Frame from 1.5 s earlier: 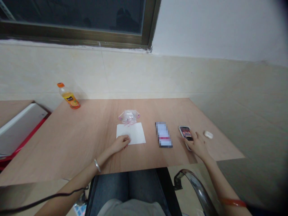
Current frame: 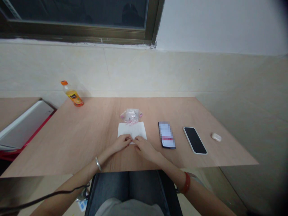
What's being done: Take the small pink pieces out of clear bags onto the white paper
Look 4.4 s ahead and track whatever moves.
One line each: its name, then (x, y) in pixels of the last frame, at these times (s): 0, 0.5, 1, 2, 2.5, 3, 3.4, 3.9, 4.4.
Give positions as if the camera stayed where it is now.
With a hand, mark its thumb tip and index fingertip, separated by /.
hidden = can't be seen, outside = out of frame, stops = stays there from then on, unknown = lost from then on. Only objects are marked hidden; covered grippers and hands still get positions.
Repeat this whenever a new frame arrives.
left hand: (133, 139)/(130, 143) (133, 139)/(131, 143) (132, 140)/(132, 141) (132, 141)/(133, 138) (131, 141)/(133, 137) (131, 139)/(133, 137) (129, 141)/(133, 138) (126, 138)/(129, 135) (125, 136)/(127, 133)
right hand: (137, 147)/(131, 142) (138, 146)/(132, 142) (141, 142)/(137, 139) (145, 141)/(141, 134) (142, 143)/(135, 138) (141, 144)/(135, 139) (142, 145)/(135, 138) (144, 143)/(138, 137) (143, 143)/(138, 136)

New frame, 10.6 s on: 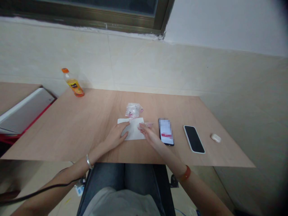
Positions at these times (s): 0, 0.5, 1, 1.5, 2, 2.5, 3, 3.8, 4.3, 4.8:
small clear zip bag: (145, 127) (142, 128) (141, 128) (141, 128) (136, 128) (121, 120) (111, 121) (109, 125) (107, 129) (107, 129)
left hand: (127, 132)/(130, 124) (128, 138)/(129, 128) (126, 138)/(129, 128) (126, 138)/(128, 128) (133, 133)/(133, 125) (118, 119)/(118, 123) (111, 125)/(117, 120) (107, 124)/(109, 118) unknown
right hand: (141, 125)/(140, 125) (136, 132)/(139, 126) (136, 132)/(139, 125) (136, 133)/(138, 124) (135, 130)/(140, 121) (125, 133)/(129, 118) (109, 135)/(109, 129) (117, 131)/(114, 126) (138, 118)/(139, 115) (133, 120)/(134, 115)

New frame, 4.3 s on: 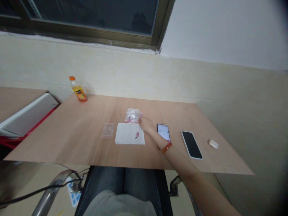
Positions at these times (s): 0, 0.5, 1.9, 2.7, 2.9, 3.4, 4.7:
small clear zip bag with pink piece: hidden hidden hidden hidden hidden (125, 110) (128, 140)
right hand: (137, 122)/(138, 120) (133, 123)/(133, 119) (183, 139)/(195, 139) (163, 129)/(164, 126) (141, 130)/(138, 130) (132, 129)/(130, 131) (128, 135)/(126, 143)

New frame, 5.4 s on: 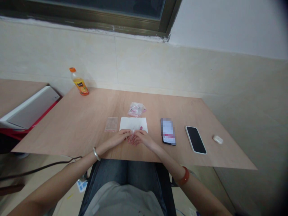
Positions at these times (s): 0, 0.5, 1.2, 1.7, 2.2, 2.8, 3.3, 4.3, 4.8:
small clear zip bag with pink piece: (134, 136) (134, 139) (133, 138) (132, 137) (132, 136) (135, 132) (142, 128) (142, 125) (148, 117)
left hand: (132, 133)/(130, 139) (133, 137)/(134, 141) (133, 134)/(131, 139) (132, 134)/(129, 138) (131, 135)/(130, 138) (133, 132)/(131, 136) (141, 125)/(140, 126) (139, 118)/(139, 117) (146, 111)/(150, 104)
right hand: (133, 133)/(132, 139) (131, 133)/(131, 139) (131, 133)/(131, 140) (132, 134)/(133, 142) (132, 135)/(134, 143) (134, 133)/(136, 140) (143, 127)/(144, 139) (146, 124)/(144, 132) (152, 114)/(145, 119)

